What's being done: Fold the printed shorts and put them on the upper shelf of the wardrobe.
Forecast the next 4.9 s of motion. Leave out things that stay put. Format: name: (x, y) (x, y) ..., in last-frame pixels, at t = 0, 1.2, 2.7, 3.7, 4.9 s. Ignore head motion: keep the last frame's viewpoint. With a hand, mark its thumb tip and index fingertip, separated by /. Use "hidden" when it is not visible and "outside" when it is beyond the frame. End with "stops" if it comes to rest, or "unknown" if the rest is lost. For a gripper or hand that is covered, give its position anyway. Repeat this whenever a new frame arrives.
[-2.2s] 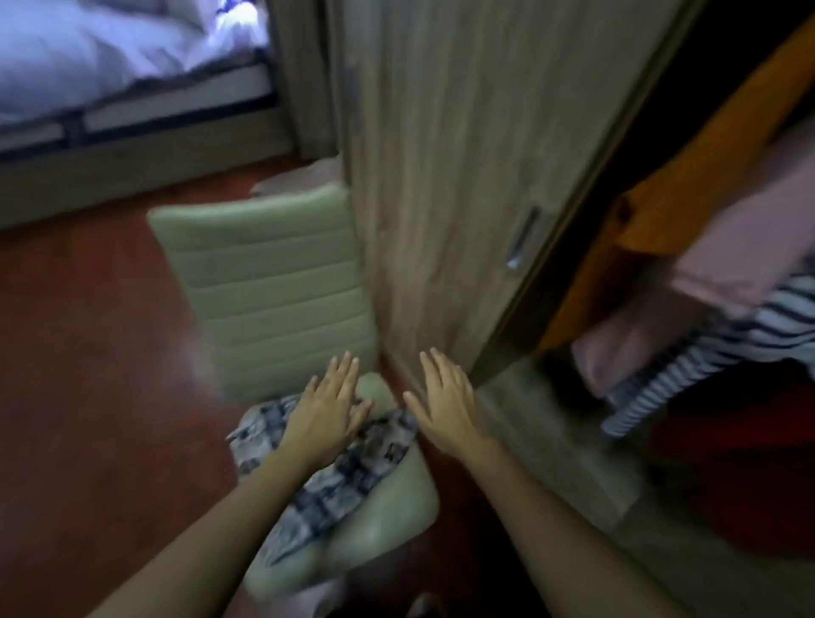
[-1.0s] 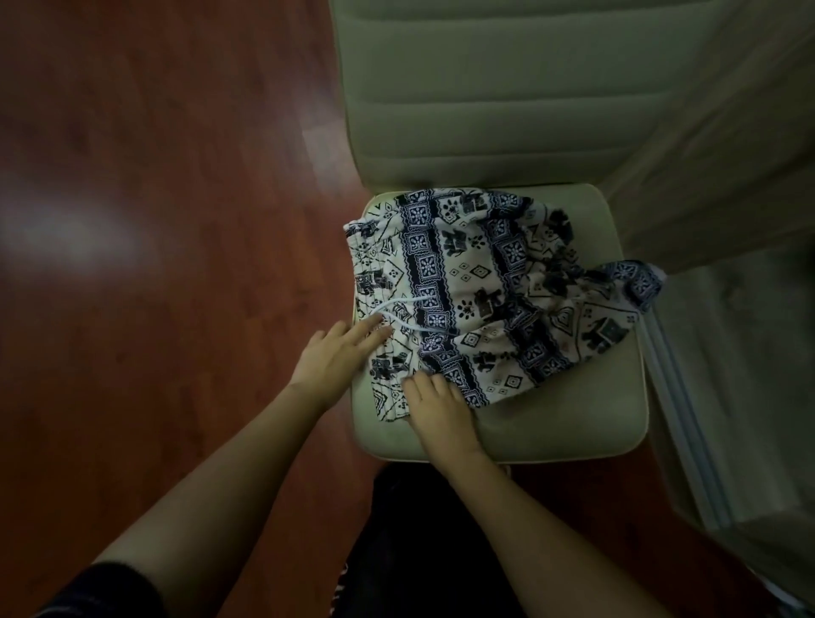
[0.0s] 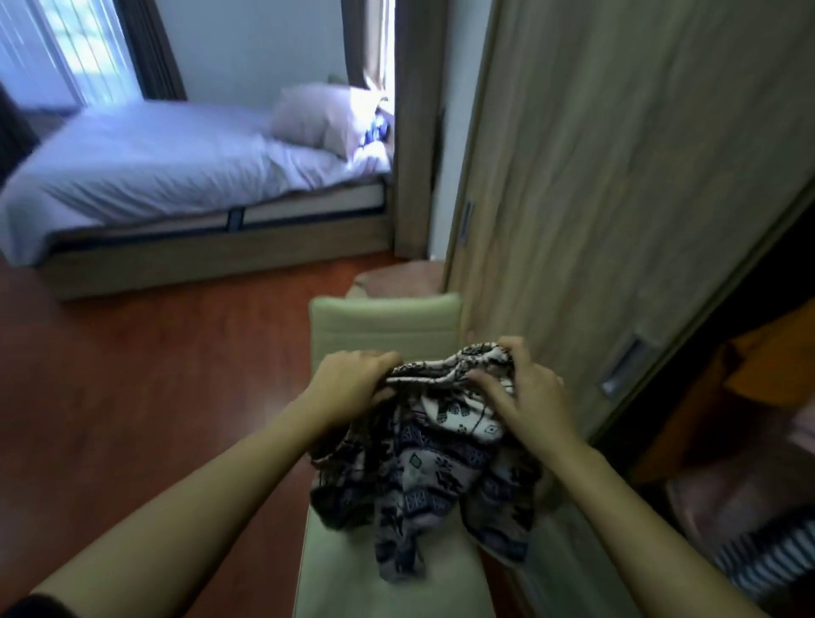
elephant-print shorts: (427, 452) (472, 406) (436, 430) (451, 428) (435, 462)
left hand: (396, 383)/(397, 358) (392, 294)/(392, 249) (449, 281)/(457, 291) (412, 286)/(444, 228) (552, 370)/(510, 319)
right hand: (473, 368)/(493, 345) (684, 264)/(701, 236) (506, 293)/(490, 298) (522, 356)/(572, 259) (545, 364)/(572, 313)

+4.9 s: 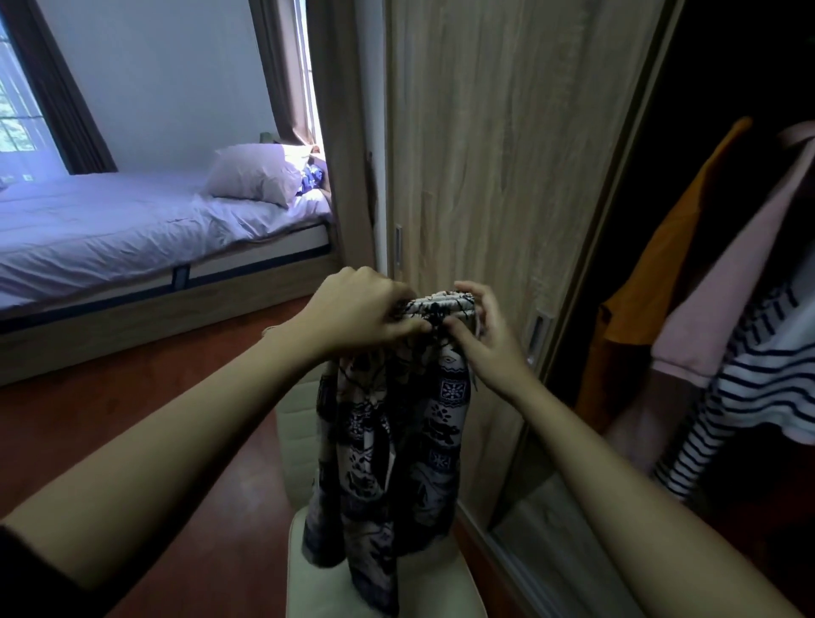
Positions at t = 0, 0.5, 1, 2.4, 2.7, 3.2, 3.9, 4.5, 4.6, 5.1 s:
elephant-print shorts: (388, 440) (364, 480) (347, 509) (388, 577) (388, 578) (384, 584) (370, 555) (371, 568) (371, 567) (369, 554)

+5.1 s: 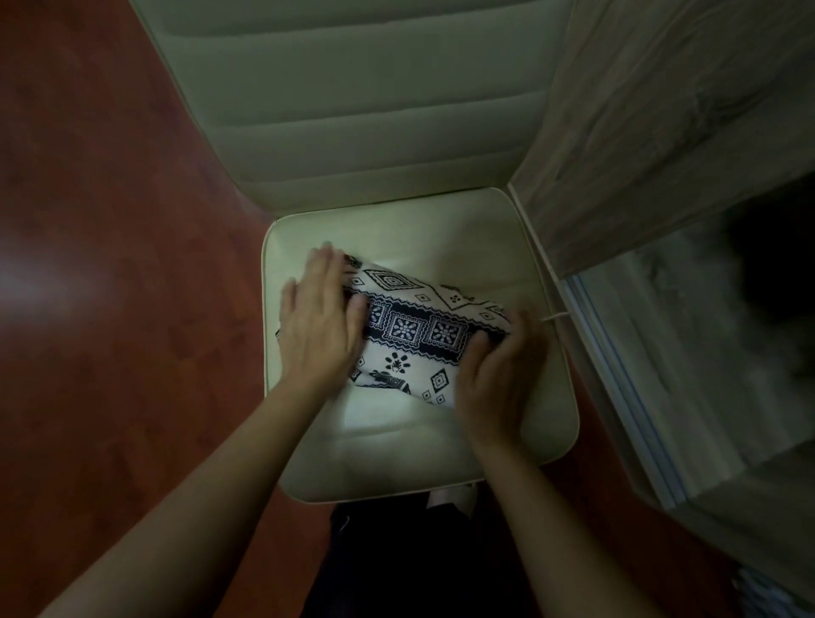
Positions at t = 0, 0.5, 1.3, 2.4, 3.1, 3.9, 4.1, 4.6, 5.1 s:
elephant-print shorts: (405, 331) (407, 317) (413, 313) (402, 331) hidden hidden hidden hidden hidden
left hand: (362, 293)/(343, 255) (407, 303)/(397, 255) (401, 291)/(378, 248) (344, 312)/(326, 311) unknown
right hand: (472, 331)/(492, 304) (417, 322)/(439, 275) (438, 305)/(464, 268) (456, 319)/(485, 315) unknown

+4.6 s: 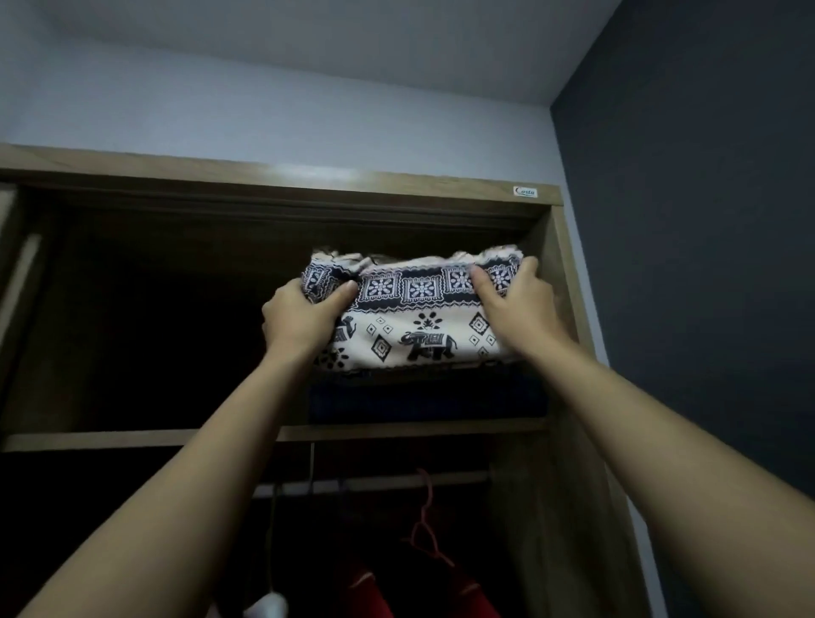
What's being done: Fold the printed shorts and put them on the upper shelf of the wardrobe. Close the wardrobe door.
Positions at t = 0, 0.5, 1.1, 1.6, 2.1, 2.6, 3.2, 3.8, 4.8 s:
elephant-print shorts: (414, 310) (408, 362) (417, 365) (435, 372) hidden hidden hidden hidden hidden
wooden sliding wardrobe door: (5, 217) (5, 217) (5, 217) (5, 217) (5, 217) outside outside outside outside
left hand: (355, 286)/(332, 299) (343, 327)/(316, 328) (362, 377)/(369, 341) (308, 511)/(310, 443) outside outside outside outside outside
right hand: (475, 268)/(516, 269) (468, 322)/(481, 319) (486, 374)/(472, 340) (389, 572)/(391, 481) unknown

